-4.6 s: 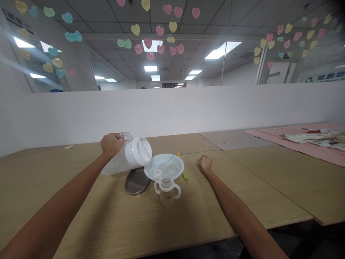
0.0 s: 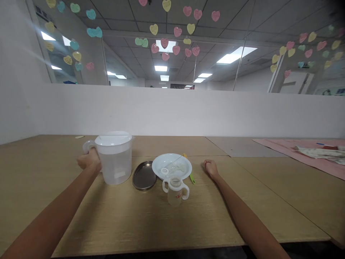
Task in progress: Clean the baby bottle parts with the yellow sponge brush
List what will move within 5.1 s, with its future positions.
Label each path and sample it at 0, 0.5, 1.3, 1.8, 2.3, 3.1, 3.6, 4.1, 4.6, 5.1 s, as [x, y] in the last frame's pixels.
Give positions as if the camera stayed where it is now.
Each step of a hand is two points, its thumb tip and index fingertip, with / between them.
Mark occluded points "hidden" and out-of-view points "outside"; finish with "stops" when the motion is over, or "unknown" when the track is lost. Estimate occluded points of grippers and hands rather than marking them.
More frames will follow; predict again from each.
yellow sponge brush with green handle: [190, 173] [190, 173] [190, 173] [190, 173] [186, 168] [178, 157] [176, 162] [175, 162] [174, 164] [176, 168]
clear straw with disc and white weight: hidden hidden hidden hidden [170, 163] [160, 160] [160, 156] [154, 158] [154, 157] [150, 158]
right hand: [206, 165]/[205, 167] [206, 166]/[205, 167] [203, 168]/[200, 170] [191, 171]/[191, 172] [194, 169]/[193, 170] [187, 165]/[185, 163] [185, 167]/[186, 167] [186, 168]/[188, 168] [185, 169]/[185, 169] [186, 168]/[189, 172]

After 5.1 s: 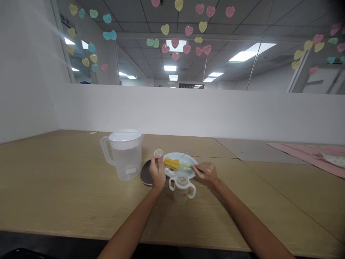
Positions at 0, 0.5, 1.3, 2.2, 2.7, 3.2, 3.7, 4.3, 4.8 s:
yellow sponge brush with green handle: [183, 166] [195, 156] [195, 157] [197, 161] [196, 160] [196, 162] [197, 161] [194, 158] [192, 157]
clear straw with disc and white weight: [158, 155] [148, 154] [152, 163] [153, 173] stops
clear bottle cap: [181, 166] [181, 166] [181, 166] hidden hidden [179, 169] [178, 165] [172, 159] [169, 158]
left hand: [160, 158]/[161, 158] [151, 158]/[151, 158] [155, 163]/[157, 163] [175, 167]/[175, 172] [178, 170]/[177, 173] [178, 171]/[178, 175] [177, 168]/[178, 166] [177, 164]/[172, 154] [172, 164]/[168, 155]
right hand: [193, 167]/[196, 172] [207, 153]/[207, 156] [211, 153]/[207, 157] [213, 153]/[210, 159] [213, 153]/[209, 159] [213, 152]/[209, 158] [213, 152]/[209, 158] [211, 151]/[208, 158] [208, 151]/[206, 156]

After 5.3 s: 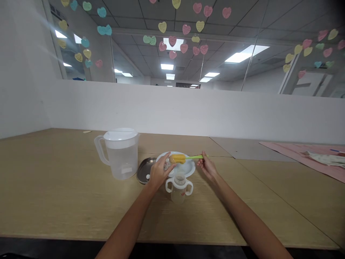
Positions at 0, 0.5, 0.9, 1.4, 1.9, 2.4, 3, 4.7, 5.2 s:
yellow sponge brush with green handle: [188, 158] [187, 157] [190, 161] [194, 159] [193, 163] [192, 164] [193, 164] [191, 157] [198, 161]
clear bottle cap: [170, 160] [168, 159] [150, 159] [150, 162] [148, 165] stops
clear silicone bottle nipple: hidden hidden hidden hidden [174, 171] [175, 171] [174, 170] [174, 159] [180, 162]
left hand: [174, 165]/[170, 154] [171, 163]/[170, 154] [149, 164]/[153, 153] [151, 162]/[155, 157] [175, 168]/[176, 170] [177, 170]/[178, 171] [176, 172]/[174, 175] [172, 160]/[173, 158] [177, 165]/[179, 162]
right hand: [203, 151]/[200, 156] [202, 151]/[201, 156] [204, 153]/[203, 159] [211, 151]/[206, 157] [209, 152]/[205, 159] [206, 152]/[203, 160] [208, 154]/[206, 160] [206, 151]/[205, 158] [208, 152]/[210, 160]

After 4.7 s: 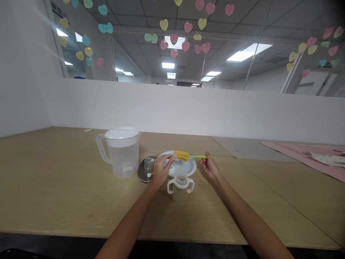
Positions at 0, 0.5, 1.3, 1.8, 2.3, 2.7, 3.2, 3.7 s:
yellow sponge brush with green handle: [192, 156] [198, 160] [202, 164] [193, 157] [194, 164] [193, 163] [190, 163] [186, 166]
clear silicone bottle nipple: [175, 158] [181, 161] [184, 165] [175, 159] [152, 159] [150, 162] [147, 166] [144, 169]
left hand: [173, 159]/[173, 157] [178, 164]/[180, 161] [180, 166]/[182, 164] [172, 162]/[175, 158] [153, 159]/[155, 161] [150, 163]/[150, 164] [150, 166]/[151, 163] [168, 165]/[167, 166]
right hand: [206, 151]/[206, 157] [209, 151]/[211, 159] [209, 153]/[212, 160] [208, 150]/[207, 156] [208, 151]/[205, 158] [206, 152]/[205, 158] [200, 154]/[200, 160] [195, 156]/[196, 162]

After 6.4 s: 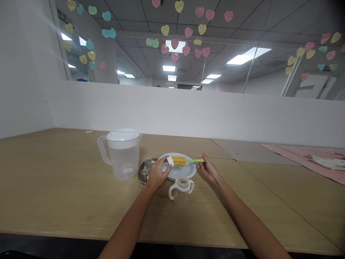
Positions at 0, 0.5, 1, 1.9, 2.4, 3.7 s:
white bottle collar ring: [170, 161] [163, 161] hidden hidden [145, 171] [145, 171]
baby bottle with white handles: [181, 191] [181, 191] [181, 191] [181, 191] [182, 190] [164, 161]
left hand: [169, 165]/[169, 157] [162, 165]/[165, 156] [153, 166]/[150, 164] [149, 167]/[149, 163] [192, 190]/[187, 182] [171, 161]/[167, 152]

